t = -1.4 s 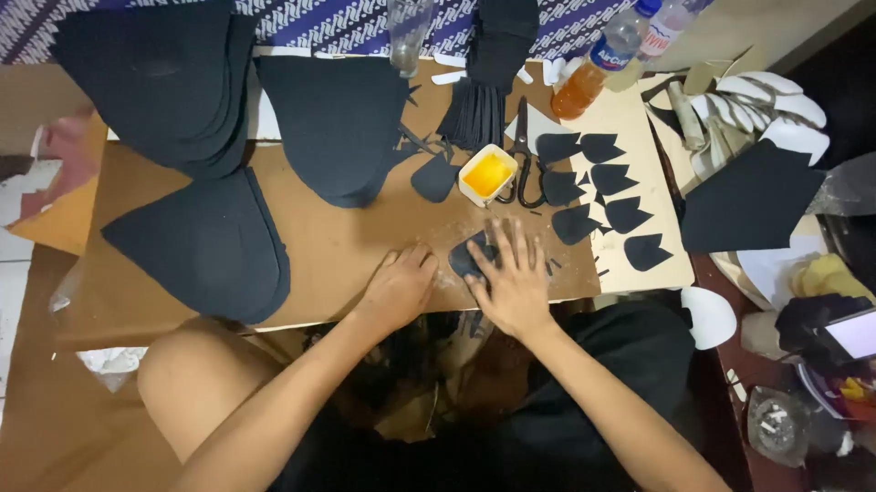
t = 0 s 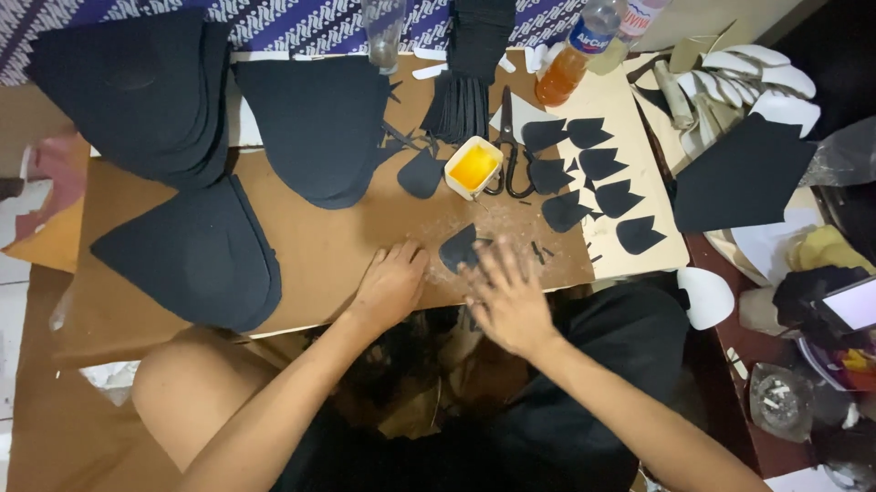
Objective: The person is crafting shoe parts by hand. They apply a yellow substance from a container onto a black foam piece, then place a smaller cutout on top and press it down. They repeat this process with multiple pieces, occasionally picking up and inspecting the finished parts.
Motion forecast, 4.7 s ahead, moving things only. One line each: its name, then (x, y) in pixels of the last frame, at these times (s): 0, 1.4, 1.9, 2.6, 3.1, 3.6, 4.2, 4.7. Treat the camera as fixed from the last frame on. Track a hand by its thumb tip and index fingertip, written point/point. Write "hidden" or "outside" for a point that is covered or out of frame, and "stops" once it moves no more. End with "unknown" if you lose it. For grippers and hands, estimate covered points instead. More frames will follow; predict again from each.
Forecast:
right hand: (466, 299)/(459, 269) (450, 292)/(442, 263) (463, 270)/(456, 241) (491, 287)/(481, 261) (473, 289)/(481, 264) (458, 299)/(462, 285) (446, 300)/(449, 278) (468, 206)/(479, 185)

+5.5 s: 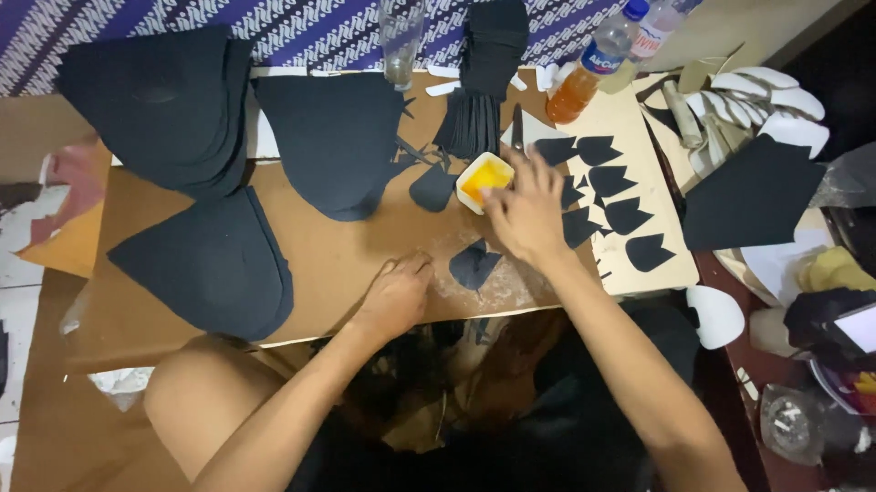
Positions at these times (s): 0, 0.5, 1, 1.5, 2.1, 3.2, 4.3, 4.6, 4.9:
small black notched cutout: (472, 265) (472, 265) (472, 265) (475, 265) (476, 267) (482, 266) (527, 249) (652, 227) (604, 264)
left hand: (424, 289)/(430, 275) (423, 287)/(431, 274) (424, 288)/(431, 274) (426, 288)/(432, 273) (420, 268)/(424, 259) (466, 251)/(442, 259) (531, 224)/(523, 224) (617, 235)/(621, 228) (578, 259)/(583, 257)
right hand: (481, 191)/(489, 199) (478, 263)/(475, 255) (486, 300)/(474, 290) (479, 292)/(472, 266) (489, 299)/(485, 276) (525, 298)/(538, 280) (518, 326)/(532, 294) (518, 327)/(531, 298) (524, 326)/(530, 302)

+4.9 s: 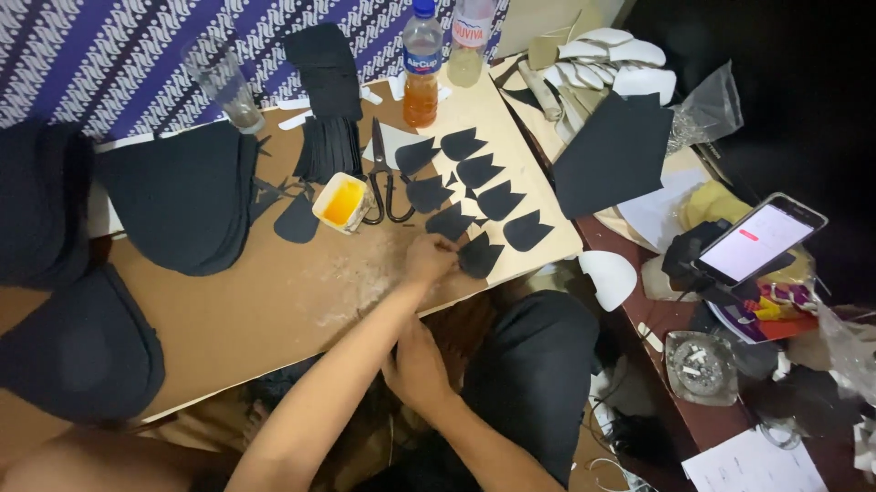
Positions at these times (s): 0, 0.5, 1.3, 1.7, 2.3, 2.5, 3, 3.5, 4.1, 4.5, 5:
large rounded black foam piece: (178, 194) (178, 194) (178, 194) (178, 194) (180, 196) (169, 181) (297, 342) (310, 311) stops
square tub of yellow glue: (341, 202) (341, 202) (341, 202) (341, 202) (341, 202) (341, 202) (341, 202) (341, 202) (334, 201) (339, 182) (337, 181)
left hand: (452, 257)/(458, 254) (386, 270)/(376, 279) (312, 235)/(276, 205) (280, 239)/(266, 226) (162, 223)/(108, 224) (134, 206)/(103, 209) (260, 354)/(264, 343) (269, 288)/(256, 296) (264, 291)/(254, 287) (260, 284)/(255, 289) (276, 287)/(267, 287)
right hand: (382, 341)/(384, 316) (384, 341)/(391, 300) (369, 291)/(377, 270) (363, 283)/(372, 250) (369, 276)/(378, 242) (377, 276)/(386, 240) (288, 293)/(346, 227) (322, 278)/(362, 214) (316, 240)/(326, 155) (343, 216)/(326, 137) (325, 217)/(325, 187)

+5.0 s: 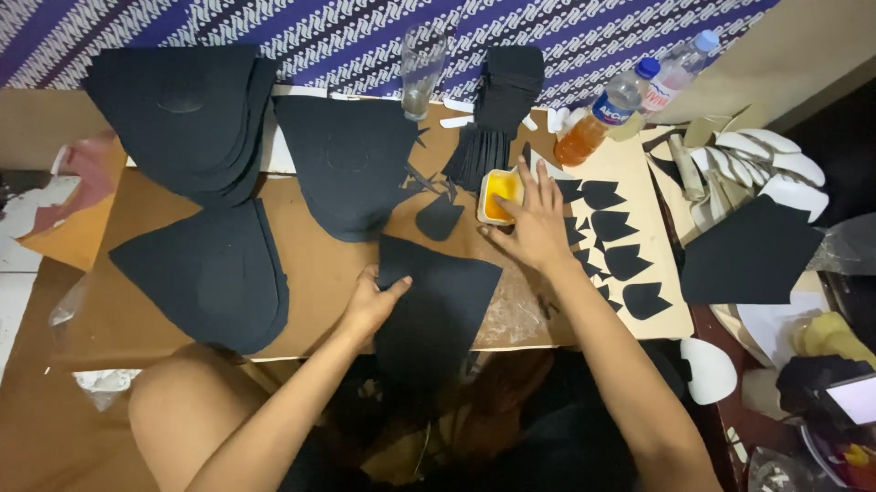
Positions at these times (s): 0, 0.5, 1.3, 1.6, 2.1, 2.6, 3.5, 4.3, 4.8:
large rounded black foam piece: (433, 306) (455, 314) (453, 305) stops
left hand: (417, 278)/(400, 273) (437, 290)/(430, 266) (423, 303)/(426, 279) (424, 316)/(426, 279) (422, 322)/(424, 282) stops
right hand: (484, 228)/(493, 201) (503, 207)/(511, 210) (507, 225)/(516, 231) (472, 299)/(460, 281) (460, 313)/(448, 292) (458, 311)/(446, 288) (461, 338)/(441, 324) (477, 333)/(460, 324) (466, 329)/(453, 323)

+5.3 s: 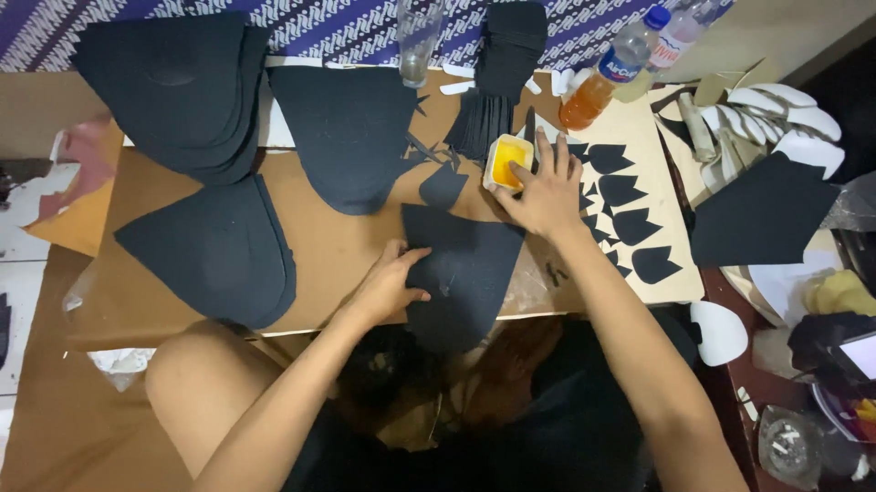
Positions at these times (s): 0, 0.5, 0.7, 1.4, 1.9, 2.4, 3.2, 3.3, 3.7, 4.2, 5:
right hand: (493, 186)/(510, 168) (516, 181)/(520, 175) (521, 193)/(525, 183) (486, 280)/(473, 256) (481, 277)/(471, 268) (484, 314)/(464, 293) (471, 307)/(455, 285) (465, 297)/(453, 274) (454, 296)/(456, 268) (465, 294)/(470, 283) (453, 295)/(456, 265)

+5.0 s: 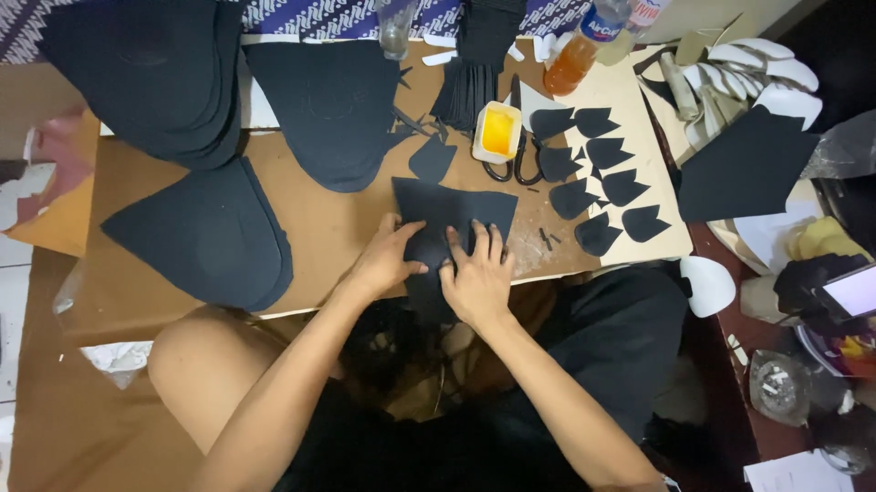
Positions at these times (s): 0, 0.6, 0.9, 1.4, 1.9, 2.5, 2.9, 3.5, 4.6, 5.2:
large rounded black foam piece: (443, 243) (446, 245) (445, 245) (448, 246) (446, 246) (496, 239) (442, 248) stops
small black notched cutout: (594, 122) (594, 122) (594, 122) (594, 122) (594, 122) (594, 122) (594, 122) (594, 122) (594, 121) (614, 109)
left hand: (425, 268)/(423, 225) (425, 269)/(423, 225) (424, 269)/(422, 226) (421, 262)/(424, 227) (420, 262)/(423, 225) (445, 262)/(454, 252) (406, 189)/(397, 149) (392, 231)/(379, 219) (390, 215)/(392, 236) (386, 222)/(387, 238)
right hand: (449, 263)/(450, 234) (459, 282)/(454, 256) (463, 282)/(453, 256) (470, 294)/(457, 271) (472, 273)/(463, 247) (501, 279)/(524, 191) (501, 244)/(560, 207) (557, 196)/(585, 147) (604, 126)/(630, 74) (617, 102)/(639, 69)

